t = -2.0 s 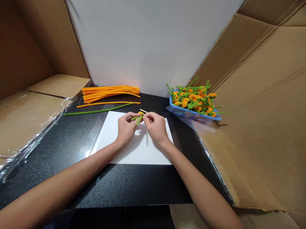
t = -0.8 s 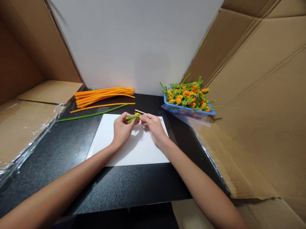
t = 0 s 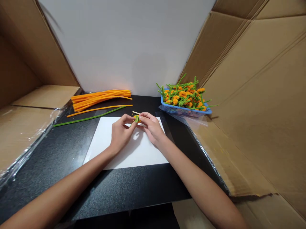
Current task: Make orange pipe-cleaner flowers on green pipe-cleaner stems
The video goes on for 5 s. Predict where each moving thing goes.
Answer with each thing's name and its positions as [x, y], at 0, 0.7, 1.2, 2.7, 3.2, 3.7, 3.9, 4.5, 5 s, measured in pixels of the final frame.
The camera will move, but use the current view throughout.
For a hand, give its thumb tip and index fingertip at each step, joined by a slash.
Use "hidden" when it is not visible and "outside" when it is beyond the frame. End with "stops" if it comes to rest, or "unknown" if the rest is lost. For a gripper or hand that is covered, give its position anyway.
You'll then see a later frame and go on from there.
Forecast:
left hand: [139, 121]/[137, 121] [138, 121]/[136, 123] [137, 125]/[140, 126] [134, 120]/[135, 121] [136, 122]/[135, 125] [136, 118]/[132, 125] [137, 117]/[133, 123] [135, 117]/[134, 114] [135, 116]/[130, 115]
right hand: [139, 116]/[141, 116] [138, 119]/[137, 115] [141, 118]/[139, 117] [137, 118]/[137, 118] [140, 120]/[134, 120] [136, 119]/[136, 119] [137, 119]/[137, 120] [135, 118]/[139, 118] [137, 118]/[137, 115]

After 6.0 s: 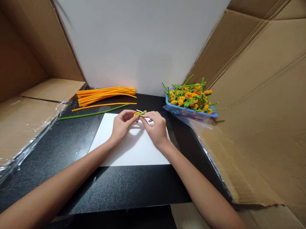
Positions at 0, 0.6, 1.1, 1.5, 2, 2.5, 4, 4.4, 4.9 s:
left hand: [140, 116]/[137, 114] [141, 117]/[137, 116] [139, 115]/[136, 116] [140, 115]/[138, 115] [140, 117]/[139, 119] [140, 118]/[138, 119] [145, 125]/[143, 116] [145, 119]/[136, 119] [140, 108]/[139, 118]

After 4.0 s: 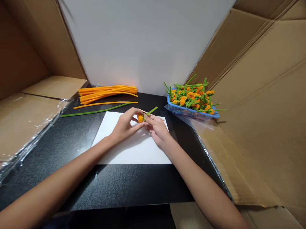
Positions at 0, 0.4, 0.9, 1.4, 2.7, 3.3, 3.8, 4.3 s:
left hand: [147, 124]/[145, 116] [147, 118]/[138, 118] [142, 107]/[141, 117] [142, 111]/[140, 117] [147, 120]/[142, 112] [145, 120]/[142, 114] [145, 120]/[138, 116] [144, 118]/[140, 116]

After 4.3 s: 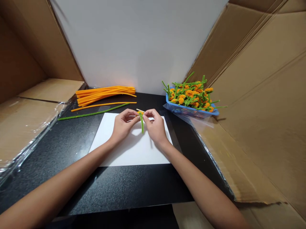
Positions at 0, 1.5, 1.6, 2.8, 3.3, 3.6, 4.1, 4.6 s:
orange pipe-cleaner flower with green stem: [142, 118] [141, 120] [140, 120] [141, 116] [142, 115] [141, 115] [141, 119] [134, 121]
left hand: [142, 118]/[138, 116] [143, 116]/[141, 118] [144, 117]/[142, 118] [143, 119]/[139, 120] [142, 119]/[138, 120] [143, 120]/[140, 113] [140, 113]/[142, 120] [131, 106]/[129, 123]
right hand: [143, 115]/[143, 115] [142, 115]/[143, 116] [142, 115]/[143, 116] [142, 116]/[141, 118] [143, 113]/[144, 114] [144, 113]/[144, 113] [142, 115]/[143, 118] [136, 118]/[138, 120]

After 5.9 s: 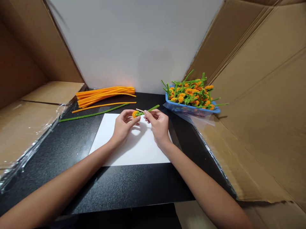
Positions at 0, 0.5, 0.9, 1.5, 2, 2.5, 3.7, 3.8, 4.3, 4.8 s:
orange pipe-cleaner flower with green stem: [140, 113] [140, 114] [144, 115] [142, 119] [142, 121] [142, 123] [140, 120] stops
left hand: [141, 118]/[136, 112] [141, 118]/[138, 114] [143, 118]/[139, 115] [142, 118]/[139, 114] [142, 118]/[141, 115] [141, 120]/[140, 119] [142, 118]/[140, 114] stops
right hand: [145, 111]/[146, 115] [150, 107]/[144, 112] [143, 116]/[142, 117] [141, 118]/[141, 120] [141, 121]/[141, 121] [140, 125]/[142, 129] [142, 117]/[140, 116] [143, 118]/[141, 118] [143, 119]/[142, 119] [144, 117]/[145, 121]

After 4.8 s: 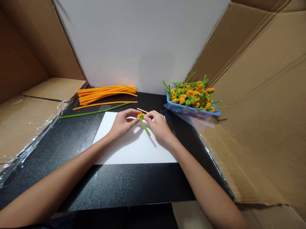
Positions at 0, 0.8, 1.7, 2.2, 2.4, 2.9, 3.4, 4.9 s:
orange pipe-cleaner flower with green stem: [142, 120] [142, 121] [142, 120] [142, 118] [142, 119] [140, 116] [143, 116] [140, 112]
right hand: [144, 117]/[146, 121] [141, 117]/[145, 123] [142, 118]/[143, 120] [142, 117]/[144, 118] [143, 116]/[144, 118] [143, 116]/[142, 116] [143, 114]/[143, 115] [143, 112]/[142, 111]

